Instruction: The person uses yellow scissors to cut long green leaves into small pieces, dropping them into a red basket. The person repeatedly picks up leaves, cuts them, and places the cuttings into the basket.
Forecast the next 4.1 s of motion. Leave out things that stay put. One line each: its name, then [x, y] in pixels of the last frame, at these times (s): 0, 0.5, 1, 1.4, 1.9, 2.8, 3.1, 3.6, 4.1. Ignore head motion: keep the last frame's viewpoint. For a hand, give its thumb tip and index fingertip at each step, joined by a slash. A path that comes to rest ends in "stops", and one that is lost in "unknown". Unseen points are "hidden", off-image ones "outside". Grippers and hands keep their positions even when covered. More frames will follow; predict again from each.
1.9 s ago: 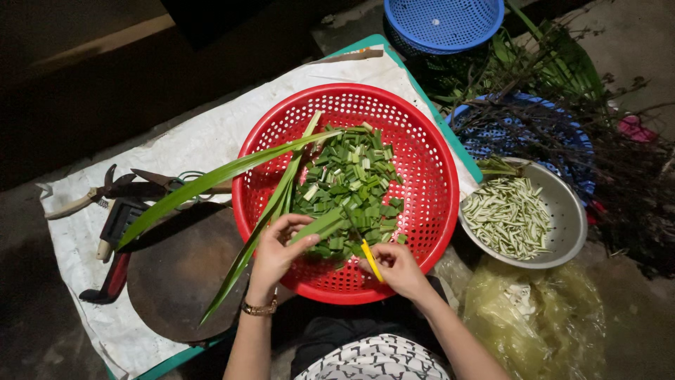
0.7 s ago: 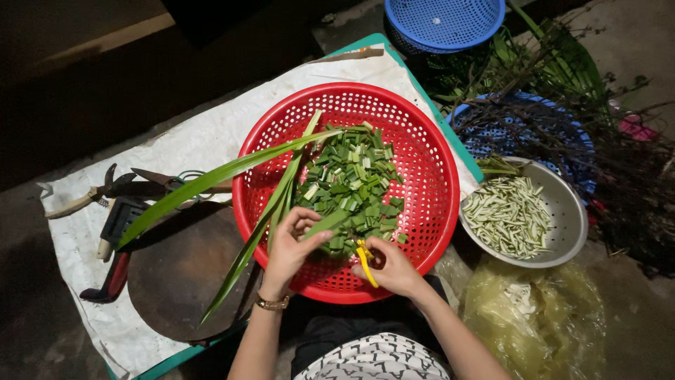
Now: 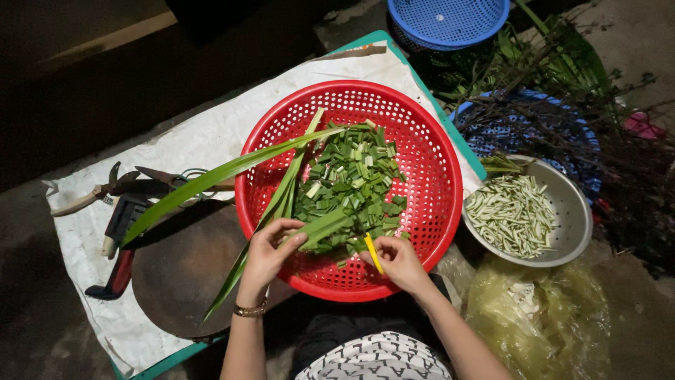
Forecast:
short bunch of green leaves: [321, 228] [327, 231] [318, 219] [331, 228] [328, 223] [316, 222] [332, 226] [321, 220] [335, 234]
left hand: [301, 237]/[302, 227] [317, 238]/[316, 229] [309, 227]/[306, 215] [323, 233]/[324, 226] [319, 228]/[313, 219] [297, 233]/[296, 222] [314, 236]/[314, 226] [308, 229]/[307, 220] [327, 237]/[327, 229]
right hand: [363, 257]/[373, 263] [359, 265]/[367, 263] [354, 270]/[363, 250] [356, 264]/[366, 266] [352, 273]/[364, 259] [356, 265]/[363, 259] [356, 272]/[362, 262] [360, 262]/[364, 265] [355, 268]/[368, 272]

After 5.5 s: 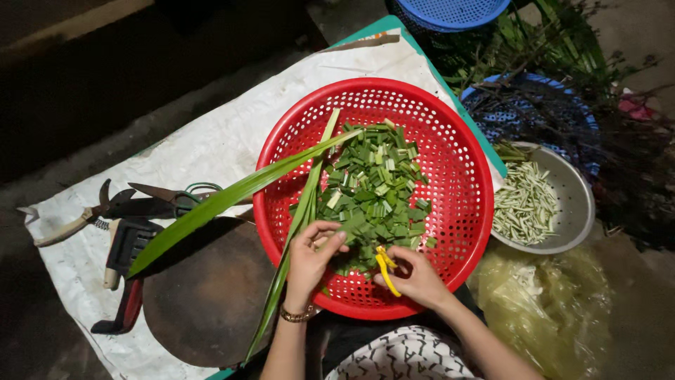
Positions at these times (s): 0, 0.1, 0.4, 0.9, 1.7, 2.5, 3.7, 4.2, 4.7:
yellow-handled scissors: [382, 259] [380, 257] [396, 254] [397, 261] [400, 256] [390, 250] [410, 255] [410, 242] [401, 256]
short bunch of green leaves: [349, 227] [353, 229] [351, 231] [367, 239] [375, 236] [367, 226] hidden hidden hidden
long broad green leaf: [238, 190] [238, 190] [238, 190] [238, 190] [238, 190] [238, 190] [303, 252] [289, 282] [287, 282]
left hand: [341, 236]/[341, 227] [344, 237]/[342, 228] [341, 233]/[341, 222] [361, 243]/[357, 235] [366, 242]/[362, 233] [358, 228]/[356, 223] [311, 235]/[311, 230] [309, 262]/[312, 255] [309, 260]/[313, 253]
right hand: [377, 280]/[385, 272] [376, 278]/[383, 272] [391, 269]/[398, 272] [393, 281]/[400, 275] [398, 274]/[410, 275] [388, 266]/[398, 270] [404, 271]/[401, 260] [406, 255]/[407, 262] [397, 274]/[396, 266]

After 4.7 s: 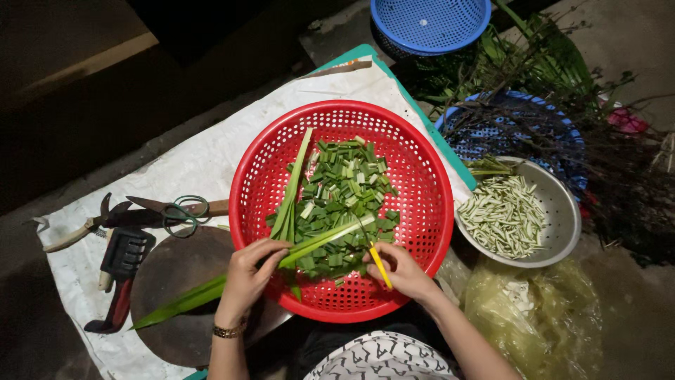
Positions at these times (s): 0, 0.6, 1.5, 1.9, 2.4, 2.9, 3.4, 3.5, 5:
long broad green leaf: [258, 271] [255, 269] [252, 269] [253, 273] [259, 270] [255, 271] [271, 267] [272, 265] [278, 269]
left hand: [280, 252]/[284, 245] [280, 248]/[284, 240] [289, 245]/[292, 237] [301, 246]/[304, 238] [309, 245]/[312, 237] [303, 240]/[303, 233] [314, 245]/[311, 232] [307, 249]/[304, 234] [308, 254]/[307, 244]
right hand: [369, 271]/[370, 263] [362, 280]/[361, 265] [361, 281]/[362, 270] [365, 269]/[373, 278] [360, 279]/[361, 271] [365, 269]/[370, 270] [362, 269]/[371, 273] [365, 266]/[375, 272] [360, 276]/[363, 270]

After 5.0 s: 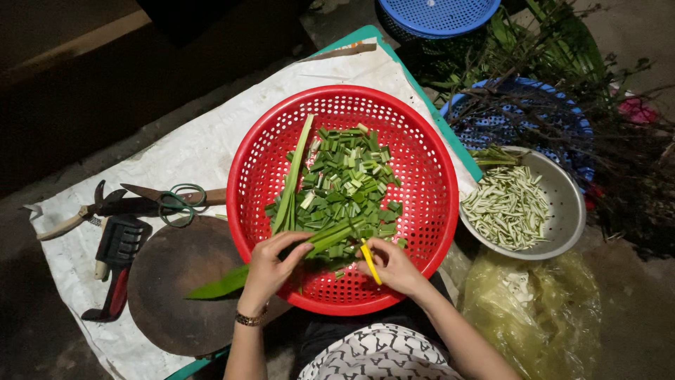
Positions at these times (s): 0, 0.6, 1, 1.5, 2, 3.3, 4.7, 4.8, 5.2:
long broad green leaf: [276, 260] [272, 256] [276, 259] [284, 254] [282, 252] [296, 249] [291, 245] [295, 247] [293, 251]
left hand: [307, 245]/[306, 235] [305, 238]/[303, 227] [315, 239]/[314, 228] [321, 236]/[321, 223] [295, 240]/[294, 229] [322, 237]/[322, 227] [322, 224]/[317, 214] [329, 227]/[322, 218] [333, 231]/[327, 219]

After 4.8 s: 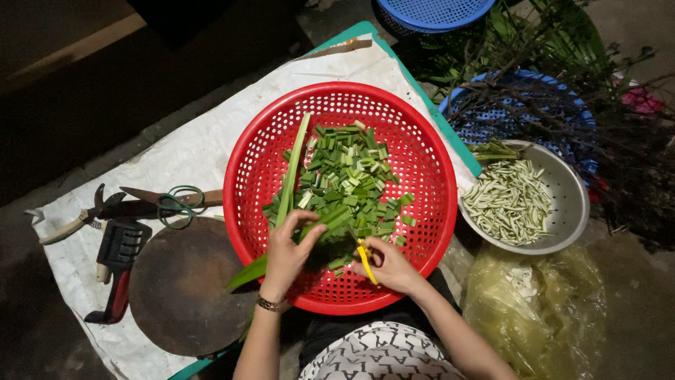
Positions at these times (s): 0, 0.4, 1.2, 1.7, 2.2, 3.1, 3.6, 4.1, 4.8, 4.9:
yellow-handled scissors: [362, 251] [364, 247] [368, 243] [362, 270] [394, 244] [382, 219] [388, 225] [380, 226] [379, 229] [377, 233]
long broad green leaf: [289, 247] [287, 251] [270, 260] [248, 225] [290, 213] [310, 210] [322, 217] [317, 216] [310, 217] [311, 216]
red plastic basket: [341, 198] [341, 198] [341, 198] [327, 202] [334, 209] stops
left hand: [323, 226]/[316, 217] [327, 230]/[321, 218] [281, 259]/[276, 244] [244, 222]/[244, 209] [286, 229]/[283, 217] [305, 215]/[303, 210] [312, 224]/[311, 221] [306, 221]/[306, 216] stops
right hand: [354, 267]/[357, 259] [358, 261]/[365, 267] [362, 254]/[365, 262] [362, 281]/[368, 269] [387, 258]/[381, 255] [384, 232]/[377, 231] [386, 242]/[383, 233] [379, 240]/[378, 235] [377, 245]/[379, 240] [373, 248]/[378, 241]

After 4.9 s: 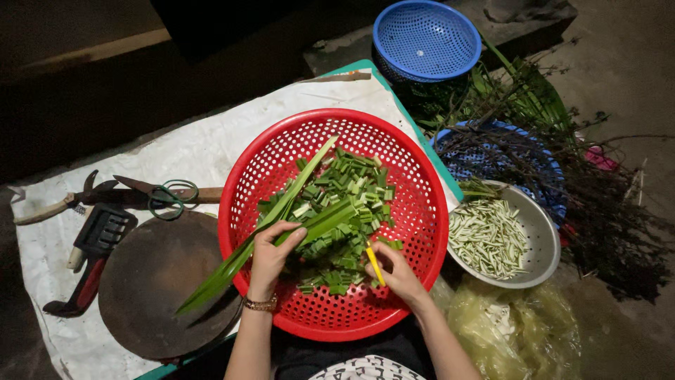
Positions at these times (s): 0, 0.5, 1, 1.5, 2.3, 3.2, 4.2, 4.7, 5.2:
yellow-handled scissors: [370, 253] [369, 253] [370, 259] [372, 250] [360, 251] [333, 254] [322, 264] [313, 270] [339, 256]
long broad green leaf: [310, 230] [315, 238] [312, 231] [315, 240] [308, 239] [274, 250] [253, 261] [261, 265] [275, 249]
left hand: [304, 233]/[304, 229] [311, 237]/[310, 232] [306, 232]/[306, 227] [310, 240]/[309, 236] [306, 239]/[305, 235] [274, 249]/[270, 246] [255, 258]/[253, 254] [270, 261]/[265, 256] [268, 262]/[266, 255]
right hand: [365, 268]/[370, 262] [365, 266]/[370, 269] [367, 273]/[365, 268] [369, 262]/[368, 265] [358, 266]/[365, 269] [331, 272]/[336, 263] [321, 283]/[323, 271] [311, 287]/[314, 281] [338, 272]/[341, 272]

